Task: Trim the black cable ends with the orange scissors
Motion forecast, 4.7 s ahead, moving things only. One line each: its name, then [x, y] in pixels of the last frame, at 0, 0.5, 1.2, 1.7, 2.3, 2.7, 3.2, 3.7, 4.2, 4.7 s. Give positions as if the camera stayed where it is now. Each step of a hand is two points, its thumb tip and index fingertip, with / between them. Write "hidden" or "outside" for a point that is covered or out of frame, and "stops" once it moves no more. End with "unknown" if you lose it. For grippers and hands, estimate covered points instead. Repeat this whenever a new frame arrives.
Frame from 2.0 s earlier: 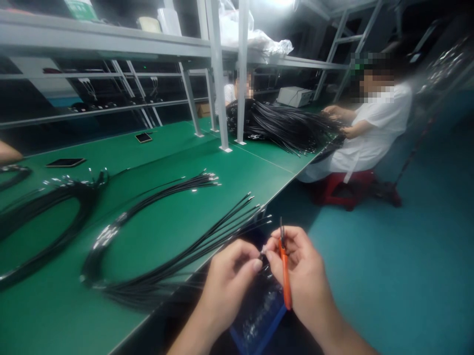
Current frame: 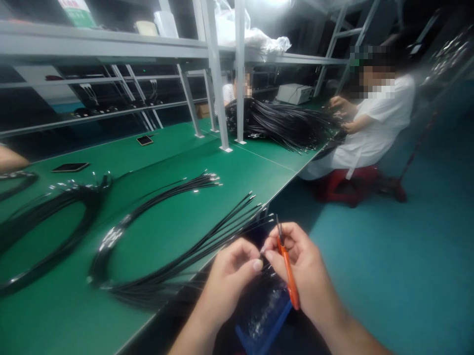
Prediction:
orange-handled scissors: [287, 264] [283, 265] [279, 264] [279, 263] [274, 285] [278, 279] [279, 276] [285, 275] [279, 283] [298, 273]
black cable: [261, 254] [260, 252] [256, 251] [258, 251] [245, 235] [253, 239] [256, 237] [254, 236] [256, 241] [261, 244]
left hand: [330, 261]/[324, 265] [327, 259]/[321, 263] [315, 257]/[322, 246] [322, 260]/[328, 255] [315, 246]/[312, 246] [320, 252]/[316, 252] [321, 251]/[317, 252] [320, 249]/[317, 250] [320, 253]/[317, 255] [323, 255]/[325, 255]
right hand: [329, 252]/[340, 241] [332, 249]/[340, 241] [337, 257]/[334, 251] [337, 257]/[334, 252] [322, 299]/[322, 271] [320, 268]/[327, 270] [320, 269]/[326, 270] [326, 278]/[334, 276] [319, 277]/[327, 274] [336, 268]/[346, 258]

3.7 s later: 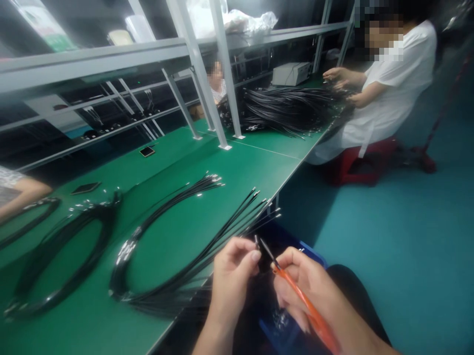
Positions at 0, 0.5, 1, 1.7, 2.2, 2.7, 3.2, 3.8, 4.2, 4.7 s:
orange-handled scissors: [290, 283] [287, 291] [305, 279] [321, 263] [315, 249] [309, 249] [305, 251] [292, 263] [290, 267] [289, 269]
black cable: [256, 246] [259, 250] [265, 252] [259, 263] hidden hidden hidden hidden hidden hidden
black cable: hidden hidden hidden hidden [288, 228] [289, 249] [285, 254] [273, 260] [269, 263] [268, 265]
left hand: [326, 252]/[323, 252] [327, 255]/[324, 257] [331, 257]/[333, 257] [327, 255]/[329, 252] [346, 233]/[348, 228] [356, 255]/[360, 263] [352, 261]/[356, 265] [343, 255]/[342, 262] [334, 252]/[336, 261] [332, 253]/[333, 259]
right hand: [333, 283]/[344, 278] [328, 281]/[337, 277] [344, 271]/[355, 258] [363, 246]/[371, 229] [369, 233]/[373, 223] [360, 242]/[370, 228] [358, 247]/[360, 232] [345, 254]/[349, 239] [344, 257]/[347, 241] [343, 257]/[345, 242]

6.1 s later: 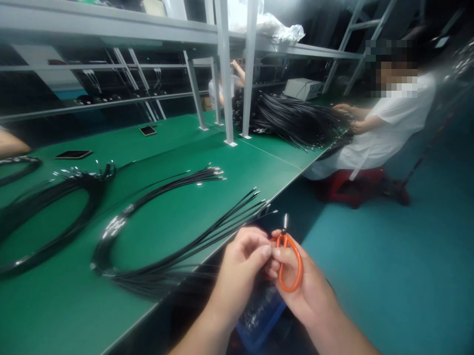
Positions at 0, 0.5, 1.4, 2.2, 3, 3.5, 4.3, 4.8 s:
orange-handled scissors: [287, 255] [287, 255] [284, 252] [288, 239] [279, 247] [283, 285] [284, 274] [285, 274]
black cable: [271, 247] [270, 245] [265, 243] [261, 235] [260, 235] [247, 226] [262, 229] [263, 229]
left hand: [335, 245]/[336, 250] [335, 246]/[334, 250] [322, 248]/[336, 243] [327, 249]/[327, 253] [329, 251]/[328, 254] [313, 240]/[313, 241] [323, 245]/[324, 247] [325, 247]/[326, 248]
right hand: [340, 249]/[342, 236] [342, 249]/[344, 236] [338, 245]/[342, 232] [339, 238]/[349, 225] [337, 250]/[336, 239] [330, 294]/[329, 267] [319, 271]/[331, 265] [322, 267]/[333, 267]

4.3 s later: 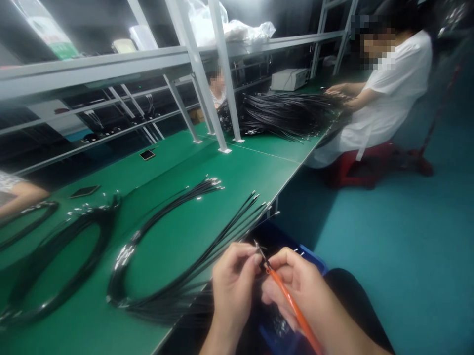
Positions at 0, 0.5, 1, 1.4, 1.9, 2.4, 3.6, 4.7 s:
orange-handled scissors: [287, 294] [288, 294] [289, 299] [290, 297] [309, 288] [321, 266] [309, 259] [292, 275]
black cable: hidden hidden hidden hidden hidden [240, 239] [283, 253] [264, 265]
left hand: [324, 256]/[324, 258] [326, 258]/[326, 259] [322, 257]/[324, 261] [324, 257]/[326, 259] [330, 258]/[334, 259] [308, 240]/[312, 241] [350, 263]/[354, 271] [336, 254]/[334, 265]
right hand: [321, 286]/[335, 276] [325, 281]/[337, 279] [332, 294]/[339, 285] [332, 289]/[340, 284] [347, 268]/[361, 259] [369, 243]/[374, 232] [359, 247]/[368, 233] [342, 258]/[347, 243]

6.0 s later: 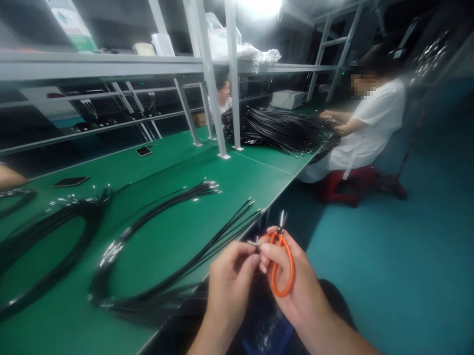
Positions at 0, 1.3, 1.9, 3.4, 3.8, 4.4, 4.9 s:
orange-handled scissors: [281, 256] [280, 262] [281, 289] [282, 293] [285, 295] [305, 264] [334, 230]
black cable: hidden hidden hidden hidden hidden [237, 240] [251, 224]
left hand: [325, 256]/[326, 259] [318, 257]/[315, 262] [319, 257]/[320, 258] [320, 258]/[321, 261] [320, 255]/[322, 258] [306, 251]/[308, 248] [302, 239]/[301, 241]
right hand: [332, 243]/[338, 233] [338, 263]/[339, 248] [320, 284]/[321, 276] [319, 287]/[326, 281] [325, 288]/[330, 282] [349, 245]/[351, 241] [386, 227]/[389, 222]

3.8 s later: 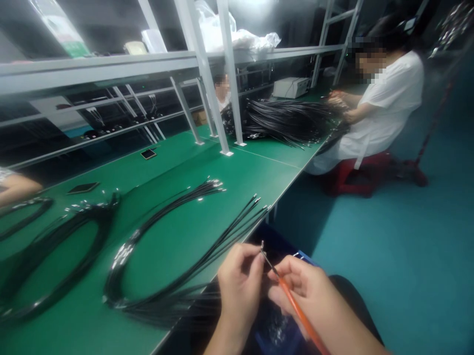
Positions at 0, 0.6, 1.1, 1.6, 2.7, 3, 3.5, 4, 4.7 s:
orange-handled scissors: [292, 299] [312, 265] [340, 229] [335, 234] [302, 257] [296, 261] [293, 274] [294, 278] [289, 273]
black cable: hidden [243, 241] [256, 225] [286, 222] [279, 261] [275, 259] [270, 267] [269, 273] [265, 269]
left hand: [327, 256]/[329, 260] [313, 250]/[315, 247] [308, 238]/[307, 240] [350, 243]/[348, 242] [348, 272]/[352, 276] [343, 266]/[343, 269] [340, 255]/[341, 264] [336, 256]/[338, 261] [329, 252]/[327, 260]
right hand: [334, 291]/[339, 284] [357, 245]/[359, 239] [397, 225]/[400, 218] [390, 233]/[393, 226] [352, 248]/[356, 235] [348, 253]/[352, 240] [343, 258]/[348, 243] [344, 258]/[346, 245] [341, 255]/[344, 242]

